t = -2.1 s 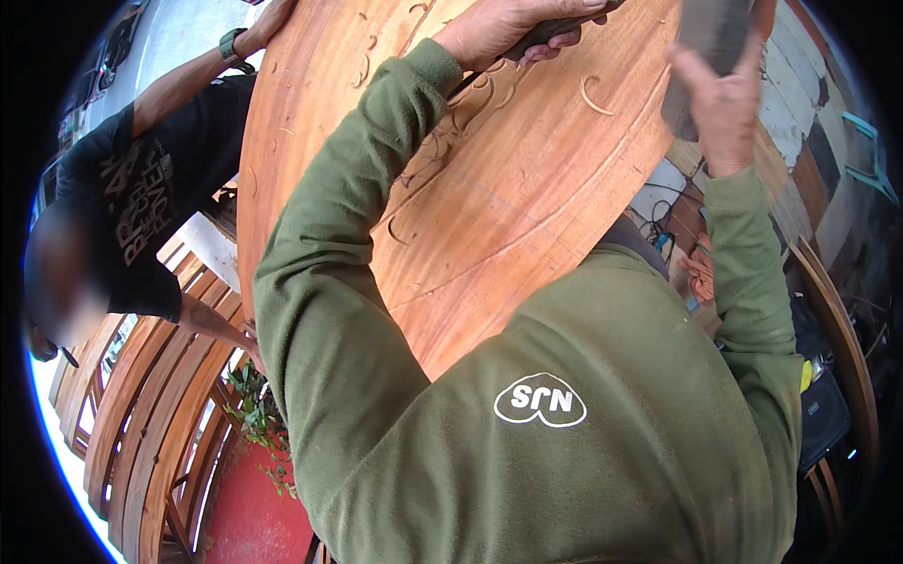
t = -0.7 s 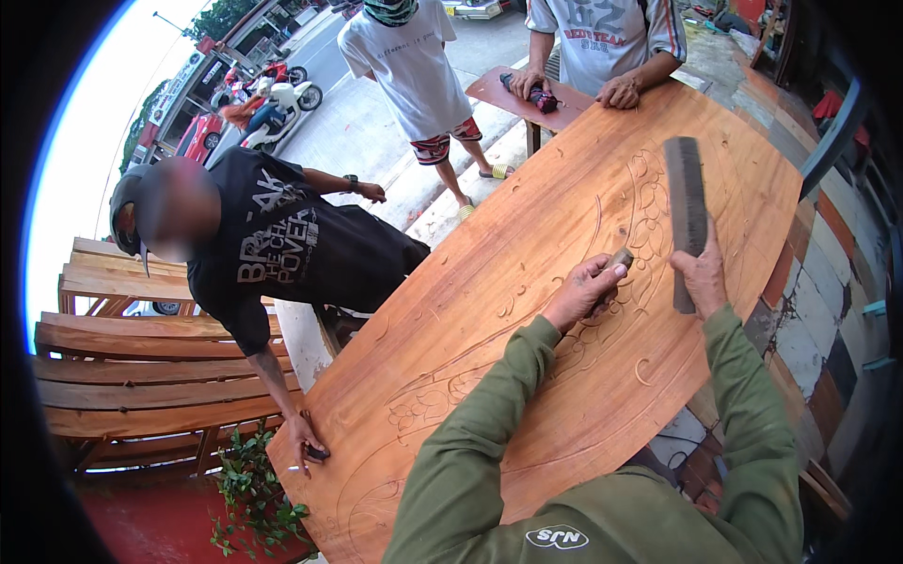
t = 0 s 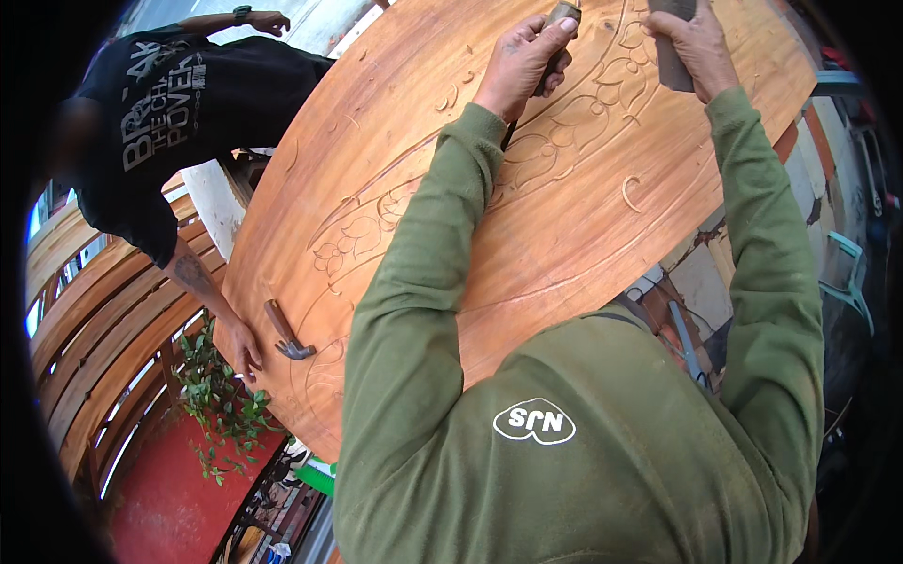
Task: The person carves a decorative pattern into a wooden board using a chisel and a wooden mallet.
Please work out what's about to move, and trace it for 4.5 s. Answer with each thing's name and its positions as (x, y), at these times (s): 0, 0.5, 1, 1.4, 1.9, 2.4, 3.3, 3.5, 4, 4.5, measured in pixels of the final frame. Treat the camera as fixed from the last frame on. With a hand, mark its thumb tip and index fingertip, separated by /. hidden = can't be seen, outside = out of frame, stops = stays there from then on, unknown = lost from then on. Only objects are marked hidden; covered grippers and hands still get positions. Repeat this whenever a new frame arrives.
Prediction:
wood-handled chisel: (540, 70) (488, 83) (459, 85) (429, 158) (601, 122) (572, 103) (581, 120) (584, 128) (601, 152) (603, 163)
dark wooden block mallet: (674, 28) (592, 11) (584, 8) (616, 63) (754, 191) (765, 125) (691, 94) (737, 97) (718, 141) (769, 221)
left hand: (571, 26)/(567, 40) (495, 8)/(507, 21) (437, 15)/(454, 21) (469, 135)/(417, 125) (674, 104)/(641, 70) (631, 61)/(591, 39) (646, 91)/(614, 72) (655, 109)/(627, 85) (668, 153)/(649, 117) (662, 150)/(656, 147)
right hand: (652, 17)/outside (587, 16)/outside outside (615, 115)/(620, 47) (725, 227)/(750, 190) (738, 150)/(763, 117) (681, 132)/(698, 77) (712, 131)/(738, 86) (691, 184)/(731, 140) (730, 219)/(769, 192)

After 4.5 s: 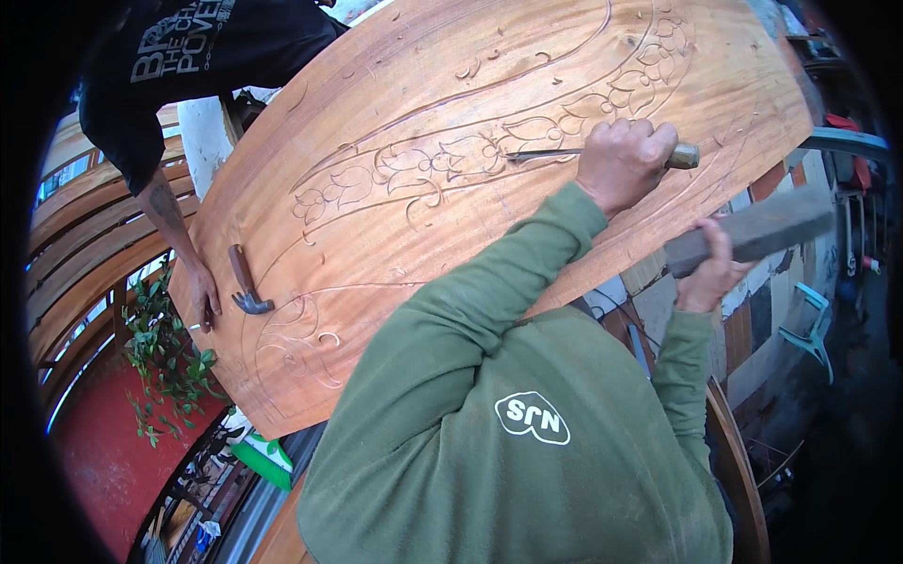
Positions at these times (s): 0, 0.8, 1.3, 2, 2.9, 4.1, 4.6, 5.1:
wood-handled chisel: (604, 155) (594, 186) (575, 208) (544, 233) (460, 261) (549, 228) (554, 212) (574, 191)
dark wooden block mallet: (751, 234) (690, 236) (717, 312) (609, 374) (673, 225) (700, 284) (684, 336) (713, 320)
left hand: (660, 153)/(656, 148) (650, 208)/(643, 200) (616, 238)/(618, 230) (570, 278)/(569, 269) (532, 233)/(494, 175) (604, 281)/(579, 259) (613, 248)/(596, 241) (627, 224)/(620, 210)
right hand: (716, 225)/(752, 210) (657, 266)/(698, 261) (652, 292)/(694, 286) (600, 305)/(629, 316) (625, 256)/(665, 222) (639, 302)/(682, 282) (617, 295)/(650, 290) (661, 293)/(705, 295)

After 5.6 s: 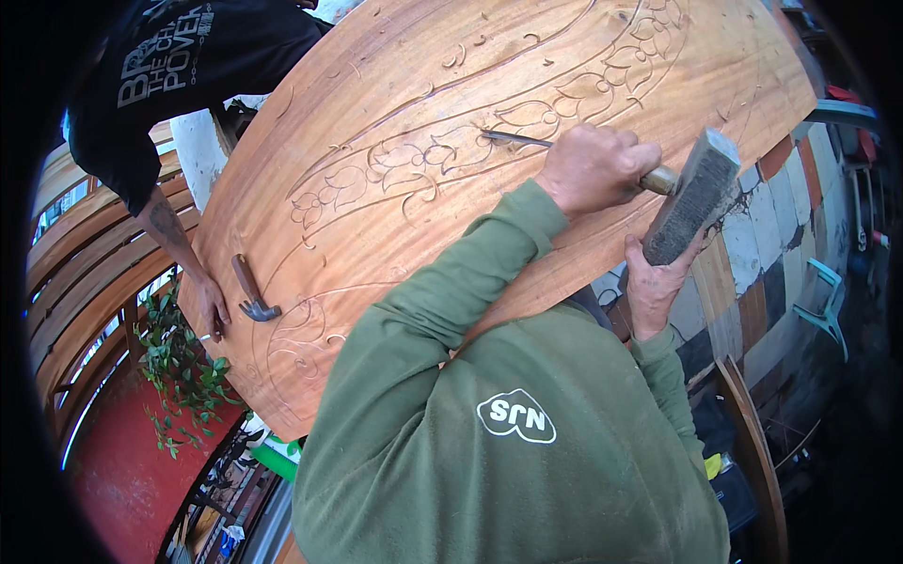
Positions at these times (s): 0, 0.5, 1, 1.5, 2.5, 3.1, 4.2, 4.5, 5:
wood-handled chisel: (581, 157) (579, 135) (560, 90) (561, 84) (473, 59) (442, 58) (478, 66) (492, 59) (525, 63)
dark wooden block mallet: (689, 206) (716, 166) (670, 101) (689, 85) (619, 17) (665, 52) (650, 30) (644, 39) (668, 35)
left hand: (645, 172)/(637, 166) (633, 130)/(632, 131) (643, 67)/(643, 93) (627, 45)/(631, 59) outside outside outside outside (585, 13)/(581, 15)
right hand: (635, 238)/(696, 213) (675, 199)/(722, 169) (655, 153)/(679, 89) (661, 101)/(681, 67) (598, 22)/outside (631, 73)/(650, 13) (585, 10)/outside (601, 21)/outside (640, 22)/outside

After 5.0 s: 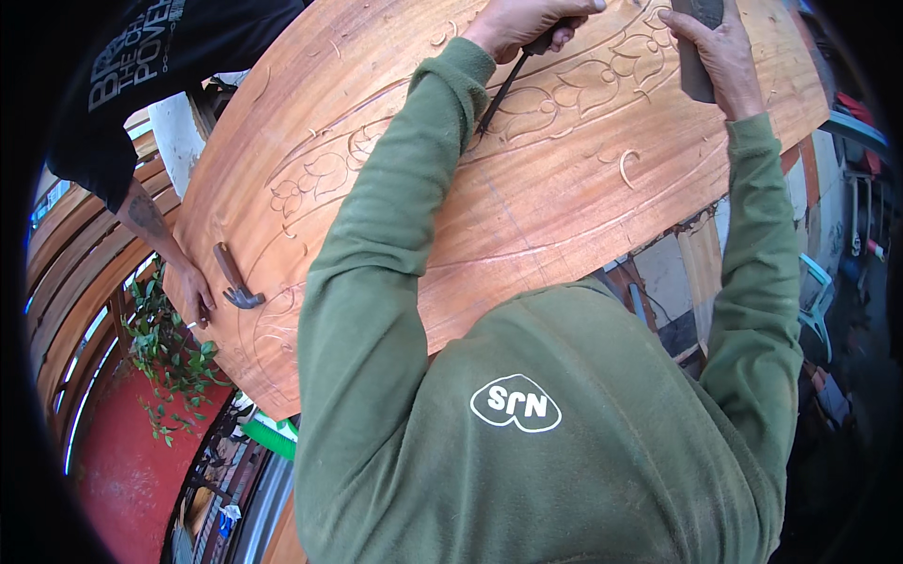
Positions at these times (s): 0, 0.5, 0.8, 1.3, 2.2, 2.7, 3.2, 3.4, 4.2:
wood-handled chisel: (532, 47) (563, 64) (572, 81) (589, 114) (564, 186) (514, 211) (495, 234) (465, 257) (588, 183)
dark wooden block mallet: (697, 35) (760, 67) (737, 87) (746, 169) (706, 270) (578, 310) (532, 336) (591, 312) (705, 183)
left hand: outside (629, 27)/(612, 3) (648, 65)/(627, 39) (667, 120)/(654, 98) (615, 241)/(619, 221) (552, 280)/(558, 263) (500, 292)/(517, 278) (520, 295)/(504, 291) (688, 221)/(645, 175)
right hand: (669, 18)/outside (717, 70)/(755, 36) (692, 123)/(727, 70) (705, 182)/(766, 169) (638, 267)/(700, 263) (601, 302)/(637, 316) (560, 325)/(566, 346) (601, 304)/(623, 322) (657, 222)/(702, 187)

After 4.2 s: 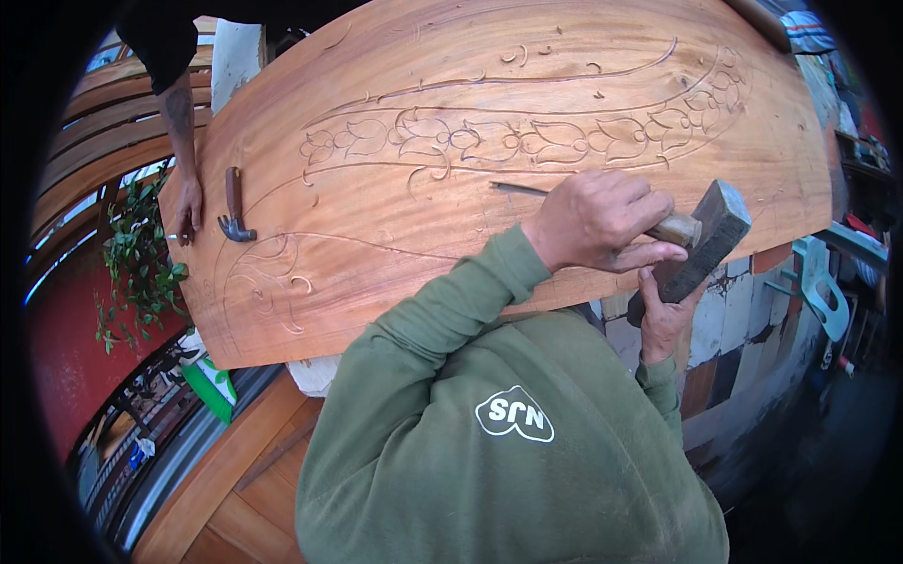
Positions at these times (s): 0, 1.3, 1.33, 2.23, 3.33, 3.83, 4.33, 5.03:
wood-handled chisel: (600, 209) (587, 154) (587, 153) (587, 125) (568, 99) (558, 89) (530, 76) (498, 63)
dark wooden block mallet: (697, 247) (730, 225) (708, 197) (762, 176) (718, 139) (728, 121) (649, 63) (612, 28)
left hand: (678, 261)/(649, 214) (660, 201)/(647, 156) (660, 197)/(647, 152) (656, 117)/(653, 145) (634, 66)/(638, 91) (613, 48)/(620, 72) (580, 19)/(592, 43) outside/(541, 10)
right hand: (646, 272)/(694, 250) (674, 234)/(732, 221) (668, 231)/(724, 214) (721, 180)/(754, 169) (694, 136)/(722, 105) (698, 106)/(737, 71) (652, 99)/(658, 48) (621, 43)/outside

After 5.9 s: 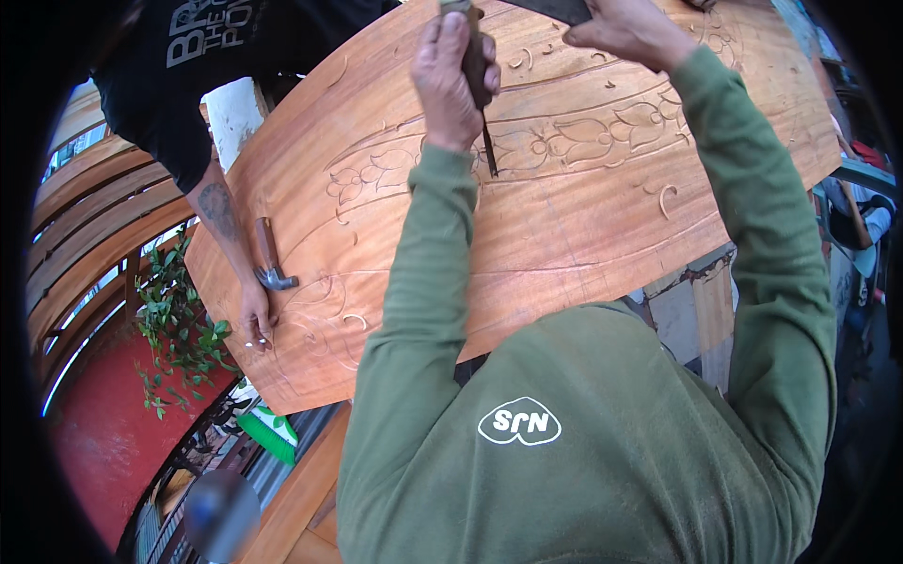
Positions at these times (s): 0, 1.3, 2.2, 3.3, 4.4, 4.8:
wood-handled chisel: (477, 82) (512, 64) (530, 63) (582, 75) (607, 108) (612, 118)
dark wooden block mallet: (562, 8) (727, 161) hidden (733, 83) (705, 60) (726, 89)
left hand: (431, 23)/(464, 19) outside (544, 8)/(537, 7) (627, 43)/(619, 23) (662, 75)/(641, 57) (672, 96)/(653, 74)
right hand: (569, 39)/outside (699, 199)/(726, 159) (622, 5)/outside (701, 43)/outside (708, 105)/(714, 53) (716, 130)/(732, 79)

